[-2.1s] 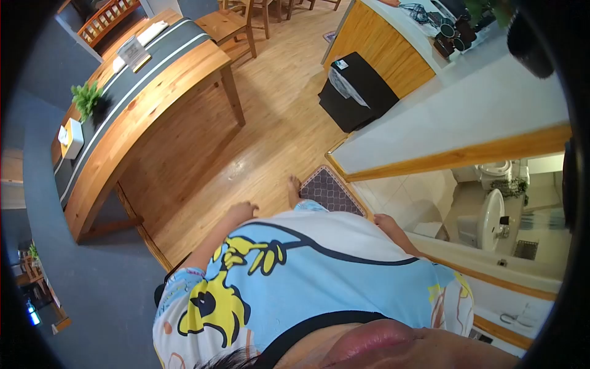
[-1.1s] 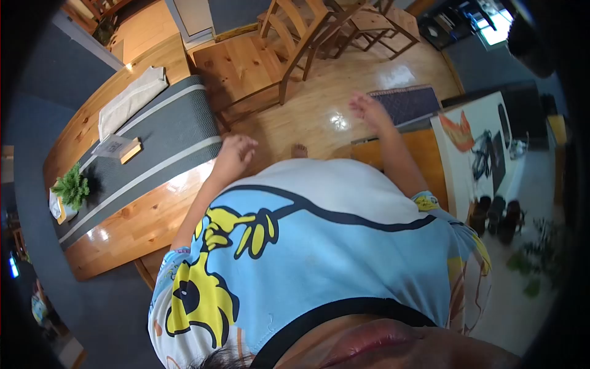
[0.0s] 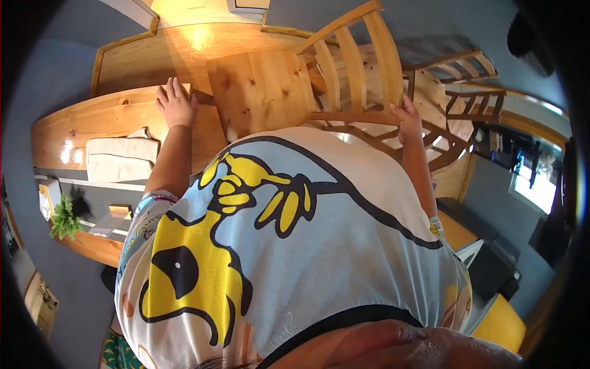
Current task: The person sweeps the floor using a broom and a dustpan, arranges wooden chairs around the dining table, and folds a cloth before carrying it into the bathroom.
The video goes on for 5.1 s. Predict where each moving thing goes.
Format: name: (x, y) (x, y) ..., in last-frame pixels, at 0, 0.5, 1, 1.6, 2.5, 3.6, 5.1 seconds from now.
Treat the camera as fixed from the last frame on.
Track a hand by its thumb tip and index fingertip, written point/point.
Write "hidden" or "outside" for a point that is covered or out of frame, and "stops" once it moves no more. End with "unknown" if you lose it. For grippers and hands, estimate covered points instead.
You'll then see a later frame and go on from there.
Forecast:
wooden slat-back chair: (300, 85) (279, 37) (280, 27) (279, 27) (235, 2) (89, 57) (53, 85)
left hand: (192, 95)/(175, 78) (192, 95)/(176, 76) (189, 98)/(179, 75) (190, 93)/(183, 79) (192, 97)/(184, 83) (145, 131)/(157, 132) (159, 146)/(182, 144)
right hand: (393, 106)/(394, 93) (364, 11)/(358, 4) (360, 0)/outside outside outside (66, 38)/(66, 38) (44, 88)/(45, 87)

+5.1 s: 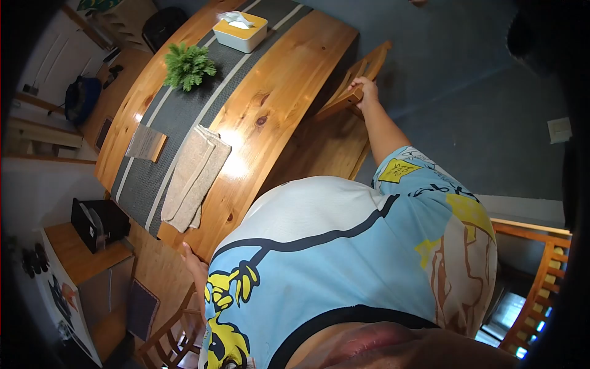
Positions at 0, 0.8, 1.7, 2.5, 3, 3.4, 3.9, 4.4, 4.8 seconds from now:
wooden slat-back chair: (348, 92) (351, 99) (335, 83) (325, 39) stops
wooden slat-back chair: (175, 337) (175, 337) (175, 337) (175, 337) (212, 366) outside (334, 321) (406, 262) (442, 234)
left hand: (182, 244)/(184, 250) (186, 240)/(179, 242) (243, 259)/(228, 258) (228, 298)/(220, 309) outside (168, 349)/(170, 357) (276, 278)/(270, 287) (388, 237)/(385, 240) (418, 208)/(407, 216)
right hand: (356, 78)/(358, 79) (356, 80)/(355, 81) (343, 65)/(338, 63) (302, 91)/(304, 99) (283, 144)/(285, 148) (293, 164)/(294, 166) (352, 119)/(341, 121) (334, 147)/(314, 150) (336, 198)/(321, 202)

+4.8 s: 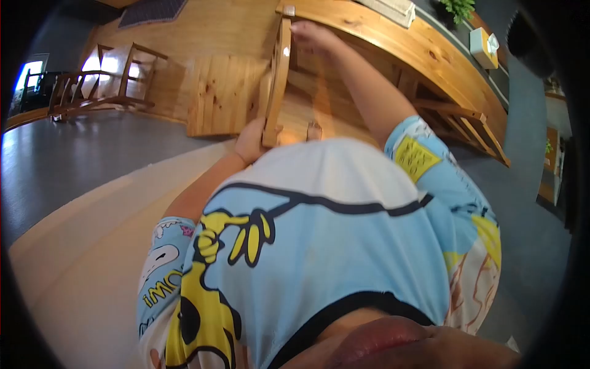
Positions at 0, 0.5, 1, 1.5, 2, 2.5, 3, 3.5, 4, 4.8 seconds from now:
wooden slat-back chair: (456, 120) (456, 120) (456, 120) (456, 120) (456, 120) (456, 120) (453, 120) (457, 122) (463, 125) (463, 104)
wooden slat-back chair: (249, 92) (342, 136) (329, 128) (361, 123) (351, 75) (357, 67) (361, 68) (344, 69) (341, 67) outside
left hand: (280, 143)/(273, 128) (379, 193)/(372, 188) (359, 204)/(349, 178) (336, 155)/(341, 148) (323, 55)/(335, 46) (327, 35)/(338, 30) (349, 40)/(353, 30) (366, 45)/(369, 37) (372, 47)/(377, 39) (331, 28)/(340, 24)
right hand: (292, 28)/(289, 31) (388, 111)/(398, 93) (398, 128)/(404, 124) (412, 136)/(410, 139) (419, 81)/(415, 86) (416, 64)/(410, 73) (481, 116)/(504, 113) (482, 122)/(482, 115) (475, 116)/(480, 119) (493, 59)/(494, 57)

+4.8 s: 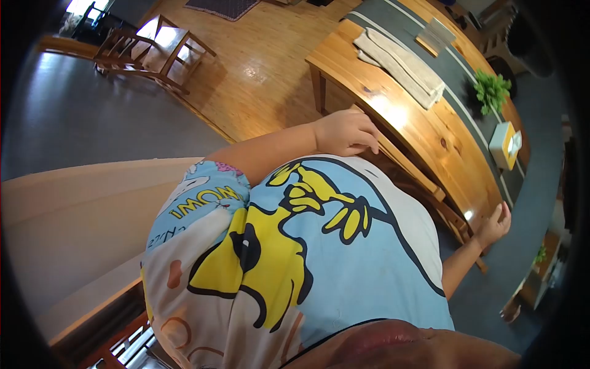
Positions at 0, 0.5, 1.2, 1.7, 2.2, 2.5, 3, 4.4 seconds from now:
wooden slat-back chair: (152, 57) (152, 57) (152, 57) (150, 60) (164, 53) (169, 42) (206, 25) outside
left hand: (365, 148)/(374, 151) (226, 50)/(229, 50) (145, 70)/(132, 78) (103, 69)/(107, 70) (117, 59)/(120, 60) (130, 42)/(131, 42) (160, 5)/(162, 4) outside
right hand: (501, 204)/(504, 202) (374, 34)/(376, 30) outside (216, 15)/(222, 17) (201, 18)/(208, 17) (201, 20)/(208, 19) (232, 7)/(238, 9) outside

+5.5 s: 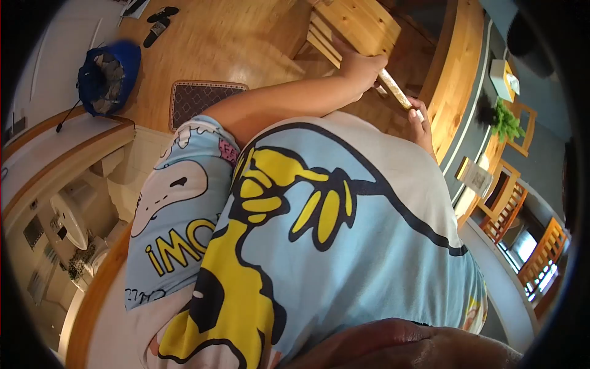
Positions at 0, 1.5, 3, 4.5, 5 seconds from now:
wooden slat-back chair: (360, 46) outside (451, 8) (421, 29) (422, 30)
left hand: (383, 62)/(376, 58) outside (480, 5)/(475, 6) (460, 14)/(445, 9) (391, 102)/(386, 96)
right hand: (410, 109)/(404, 101) outside (477, 24)/(472, 24) (379, 169)/(377, 167) (365, 227)/(362, 224)

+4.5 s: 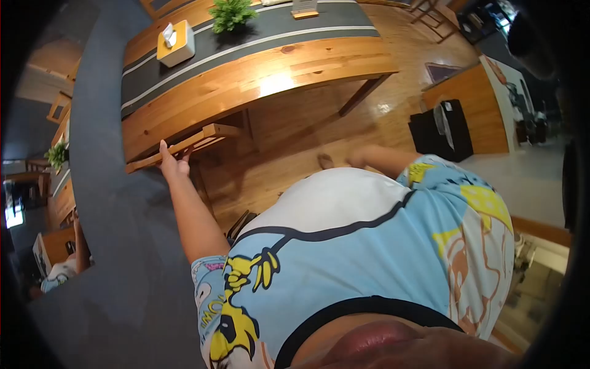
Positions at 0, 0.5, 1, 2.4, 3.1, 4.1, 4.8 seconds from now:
left hand: (162, 140)/(165, 145) (287, 164)/(281, 163) (328, 80)/(321, 80) unknown
right hand: (349, 174)/(347, 166) (399, 148)/(396, 144) (420, 110)/(419, 107) (400, 91)/(402, 69) (423, 109)/(419, 94) (452, 87)/(450, 89) (458, 49)/(456, 53)

